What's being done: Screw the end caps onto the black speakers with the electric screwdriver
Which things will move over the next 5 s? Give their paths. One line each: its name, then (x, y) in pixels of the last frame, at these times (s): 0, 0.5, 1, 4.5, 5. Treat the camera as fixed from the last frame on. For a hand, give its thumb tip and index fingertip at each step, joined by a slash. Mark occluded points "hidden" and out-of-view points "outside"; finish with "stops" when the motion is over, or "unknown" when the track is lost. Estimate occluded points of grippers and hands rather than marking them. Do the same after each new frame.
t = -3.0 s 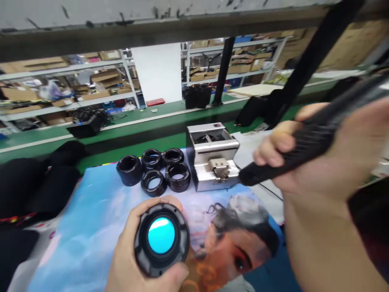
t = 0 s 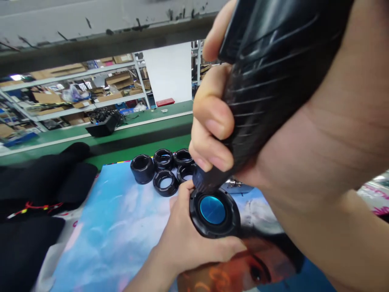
black cylindrical speaker: hidden hidden hidden (49, 164) (36, 172)
left hand: (247, 245)/(207, 185) (247, 243)/(214, 199) (241, 242)/(204, 184) (78, 148)/(68, 144) (59, 178)/(7, 149)

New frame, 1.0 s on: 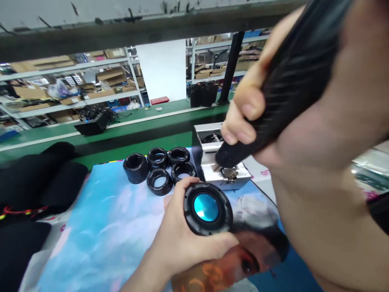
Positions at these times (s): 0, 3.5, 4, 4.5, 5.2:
black electric screwdriver: (289, 85) hidden hidden (230, 172) (191, 215)
black cylindrical speaker: hidden (33, 165) (10, 174) (140, 232) (169, 247)
left hand: (235, 238)/(199, 182) (66, 147)/(55, 144) (43, 180)/outside (170, 254)/(120, 210) (185, 290)/(160, 210)

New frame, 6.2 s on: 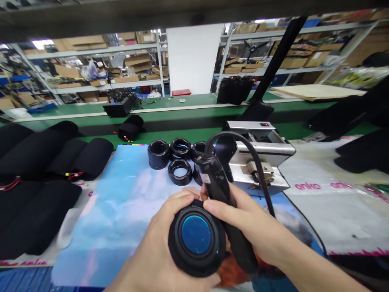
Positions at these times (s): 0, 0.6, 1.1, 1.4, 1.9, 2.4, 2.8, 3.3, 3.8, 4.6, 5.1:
black electric screwdriver: (224, 207) (242, 221) (237, 199) (236, 191) (177, 169) (190, 221) (203, 191) (214, 197) (216, 200) outside (382, 106)
black cylindrical speaker: (197, 238) (199, 246) (200, 245) (187, 239) (164, 218) (171, 216) (176, 215) (178, 215) (178, 215) (183, 222) (240, 213)
black ring end cap: (180, 171) (180, 171) (180, 171) (180, 171) (179, 177) (176, 189) (172, 210) (177, 214) (178, 214) (184, 222) (244, 212)
left hand: (216, 276)/(196, 197) (217, 270)/(192, 204) (193, 216)/(197, 205) (198, 253)/(179, 201) (185, 260)/(158, 186) unknown
right hand: (198, 199)/(199, 193) (215, 211)/(215, 209) unknown

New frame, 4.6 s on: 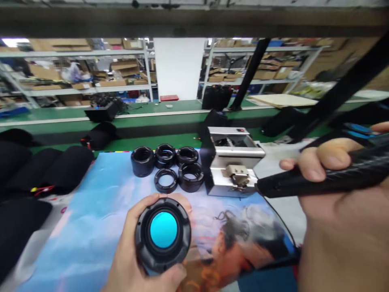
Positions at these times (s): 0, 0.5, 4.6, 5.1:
black electric screwdriver: (331, 174) (319, 120) hidden (322, 124)
black cylindrical speaker: (163, 234) (218, 220) stops
black ring end cap: (163, 234) (231, 217) (226, 224) (227, 221)
left hand: (183, 252)/(157, 200) (243, 248)/(211, 187) (247, 261)/(207, 185) (248, 261)/(204, 185)
right hand: outside/(368, 128) (317, 106)/(285, 131) unknown

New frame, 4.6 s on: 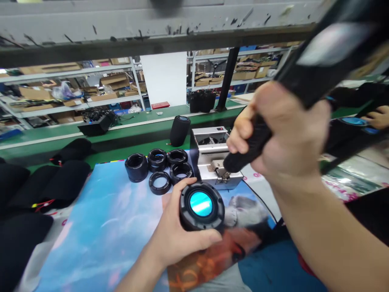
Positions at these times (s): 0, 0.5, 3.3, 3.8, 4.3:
black electric screwdriver: (292, 89) (251, 120) hidden hidden (203, 127)
black cylindrical speaker: (180, 131) (180, 131) (180, 131) (143, 116) (159, 228)
left hand: (223, 236)/(193, 181) (224, 235)/(190, 181) (159, 121)/(154, 119) (151, 127)/(129, 102) (173, 265)/(153, 194)
right hand: (243, 89)/(251, 119) (231, 105)/(238, 123) unknown

